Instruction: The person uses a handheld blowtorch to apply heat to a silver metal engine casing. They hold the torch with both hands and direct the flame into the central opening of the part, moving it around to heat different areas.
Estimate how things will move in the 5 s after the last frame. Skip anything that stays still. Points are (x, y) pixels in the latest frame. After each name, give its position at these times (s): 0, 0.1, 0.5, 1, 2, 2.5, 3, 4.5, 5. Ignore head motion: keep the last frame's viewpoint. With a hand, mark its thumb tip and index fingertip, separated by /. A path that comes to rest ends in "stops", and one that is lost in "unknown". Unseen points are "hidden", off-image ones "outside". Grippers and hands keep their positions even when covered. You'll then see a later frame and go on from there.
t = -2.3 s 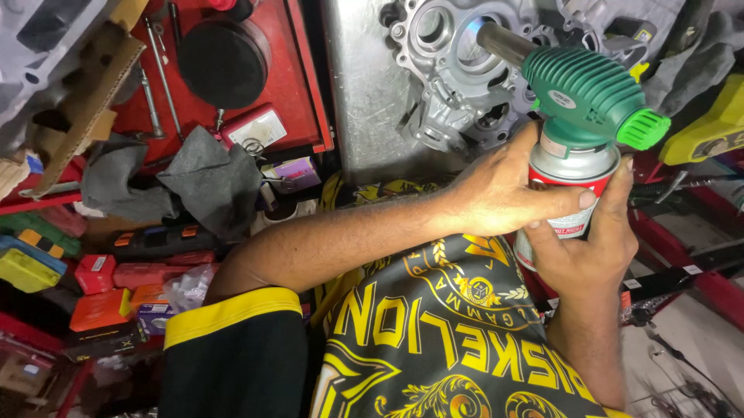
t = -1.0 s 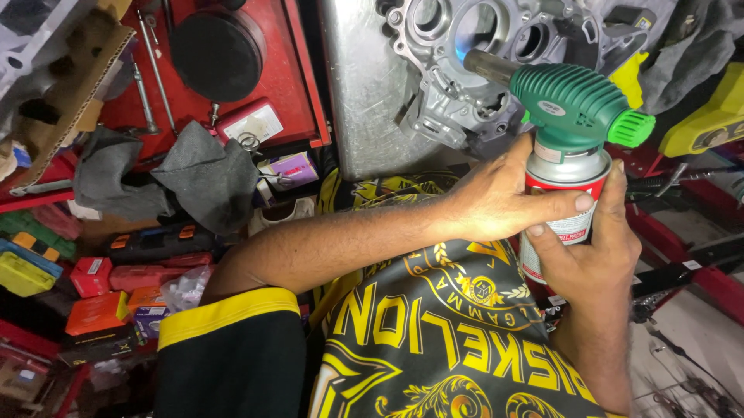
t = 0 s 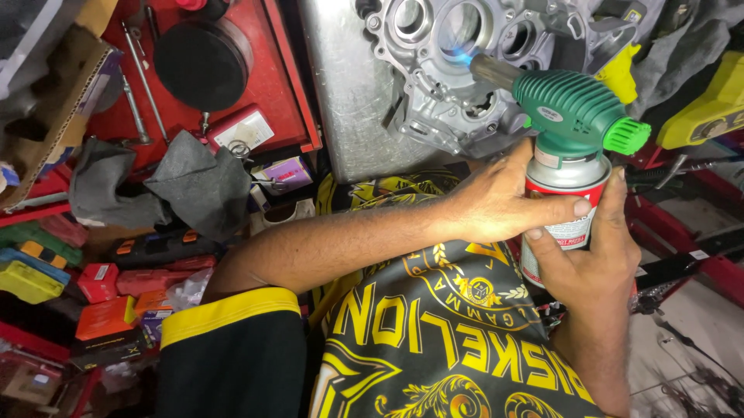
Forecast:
green blowtorch on butane canister: (566, 172) (568, 171) (575, 167) (580, 157) (581, 142) (575, 141) (565, 143) (554, 168) (559, 174)
left hand: (581, 207)/(565, 158) (582, 206)/(564, 157) (587, 202)/(576, 153) (588, 193)/(577, 142) (589, 178)/(573, 130) (581, 178)/(567, 122) (573, 184)/(560, 126) (565, 209)/(555, 150) (570, 215)/(558, 161)
right hand: (535, 226)/(622, 177) (535, 225)/(624, 176) (539, 221)/(631, 174) (540, 212)/(635, 164) (536, 198)/(639, 148) (530, 197)/(634, 145) (526, 202)/(623, 149) (529, 224)/(612, 170) (532, 230)/(615, 177)

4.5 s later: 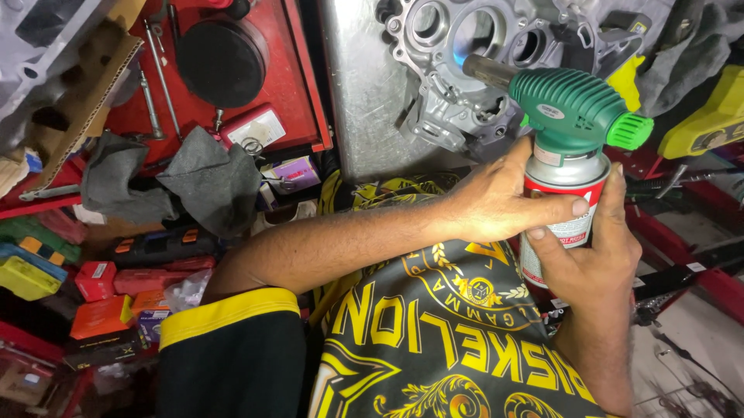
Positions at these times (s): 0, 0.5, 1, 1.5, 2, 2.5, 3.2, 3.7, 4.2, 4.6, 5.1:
green blowtorch on butane canister: (565, 170) (569, 176) (573, 176) (582, 170) (589, 158) (592, 148) (591, 140) (583, 139) (559, 147) (566, 151) (555, 170)
left hand: (578, 207)/(566, 153) (582, 213)/(569, 163) (585, 210)/(574, 164) (591, 203)/(583, 155) (596, 192)/(586, 146) (597, 182)/(590, 131) (595, 174)/(581, 128) (587, 177)/(580, 121) (581, 193)/(569, 139) (579, 198)/(587, 160) (562, 216)/(551, 155)
right hand: (538, 225)/(621, 173) (541, 231)/(623, 179) (543, 230)/(628, 182) (545, 224)/(635, 176) (550, 214)/(644, 166) (549, 204)/(650, 156) (546, 198)/(647, 149) (538, 200)/(639, 148) (541, 202)/(575, 156) (531, 212)/(582, 147) (530, 226)/(611, 176)

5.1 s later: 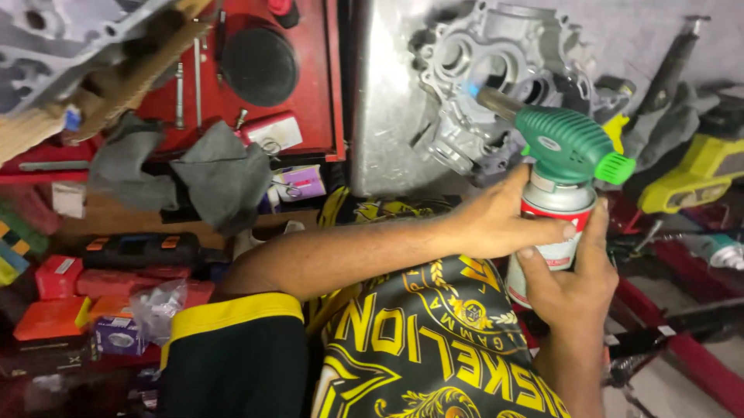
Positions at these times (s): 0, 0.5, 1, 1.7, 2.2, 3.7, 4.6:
green blowtorch on butane canister: (557, 195) (562, 205) (567, 210) (580, 202) (586, 192) (585, 171) (576, 176)
left hand: (564, 231)/(553, 182) (569, 240)/(558, 194) (576, 242)/(567, 200) (586, 232)/(584, 190) (591, 221)/(588, 180) (590, 202)/(582, 159) (585, 206)/(570, 162)
right hand: (530, 248)/(605, 206) (532, 256)/(609, 216) (534, 259)/(612, 223) (543, 249)/(626, 215) (546, 240)/(633, 207) (545, 220)/(635, 183) (541, 226)/(626, 184)

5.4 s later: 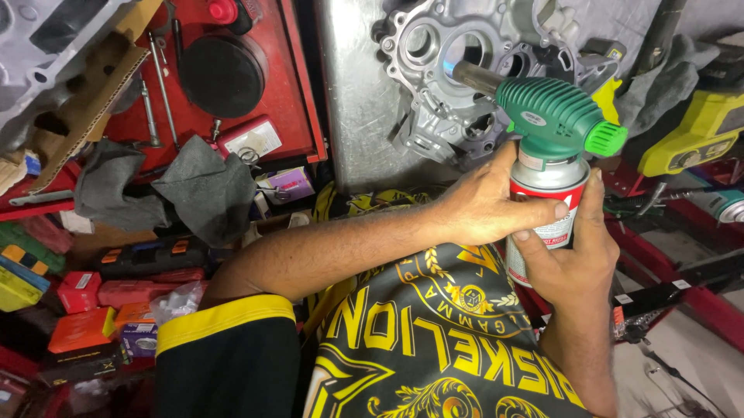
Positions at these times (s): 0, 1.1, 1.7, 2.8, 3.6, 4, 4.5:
green blowtorch on butane canister: (549, 174) (554, 185) (564, 186) (573, 167) (571, 160) (567, 156) (561, 156)
left hand: (557, 211)/(543, 159) (560, 220)/(547, 175) (569, 219)/(560, 173) (574, 201)/(571, 153) (572, 193)/(563, 147) (569, 191)/(562, 142) (566, 193)/(550, 145)
right hand: (523, 229)/(601, 178) (526, 241)/(602, 190) (532, 239)/(613, 193) (537, 219)/(624, 176) (532, 212)/(622, 167) (527, 209)/(617, 165) (525, 211)/(614, 163)

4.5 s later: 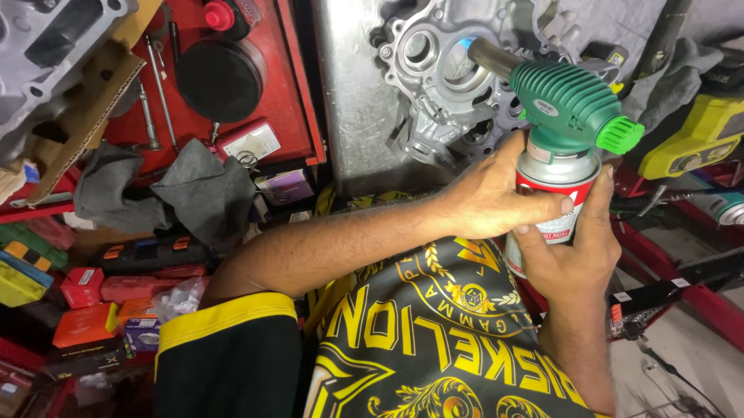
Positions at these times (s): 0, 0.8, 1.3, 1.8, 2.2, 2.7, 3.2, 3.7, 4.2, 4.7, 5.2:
green blowtorch on butane canister: (558, 167) (545, 182) (540, 192) (544, 198) (548, 200) (556, 202) (565, 190) (576, 181) (573, 165) (560, 163) (551, 168)
left hand: (562, 206)/(548, 155) (550, 223)/(531, 173) (544, 232)/(531, 182) (550, 241)/(543, 187) (560, 248)/(555, 193) (567, 248)/(559, 195) (576, 237)/(564, 183) (585, 236)/(592, 194) (582, 229)/(593, 199) (569, 229)/(580, 190) (557, 235)/(569, 198)
right hand: (522, 220)/(610, 175) (516, 235)/(598, 188) (513, 243)/(591, 198) (517, 250)/(594, 205) (519, 251)/(598, 208) (522, 253)/(607, 213) (517, 274)/(609, 225) (523, 259)/(611, 226) (521, 245)/(610, 210) (516, 244)/(602, 205) (512, 250)/(593, 208)

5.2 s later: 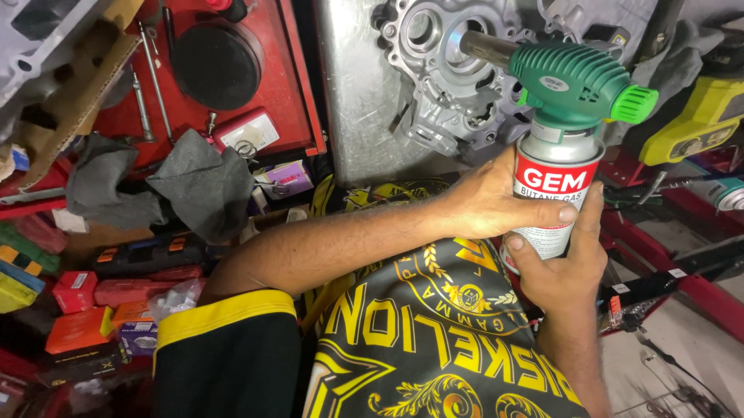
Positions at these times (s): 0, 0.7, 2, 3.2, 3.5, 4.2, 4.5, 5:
green blowtorch on butane canister: (559, 150) (555, 160) (563, 171) (574, 152) (575, 146) (571, 136) (569, 131) (562, 130)
left hand: (569, 216)/(579, 179) (565, 226)/(571, 201) (576, 233)/(583, 216) (585, 211)/(591, 193) (585, 204)/(593, 180) (578, 196)/(586, 173) (577, 194)/(584, 174) (572, 194)/(575, 162)
right hand: (519, 237)/(602, 190) (522, 247)/(598, 199) (526, 256)/(606, 212) (527, 239)/(614, 199) (527, 235)/(613, 193) (524, 225)/(610, 183) (522, 223)/(609, 180) (519, 221)/(603, 178)

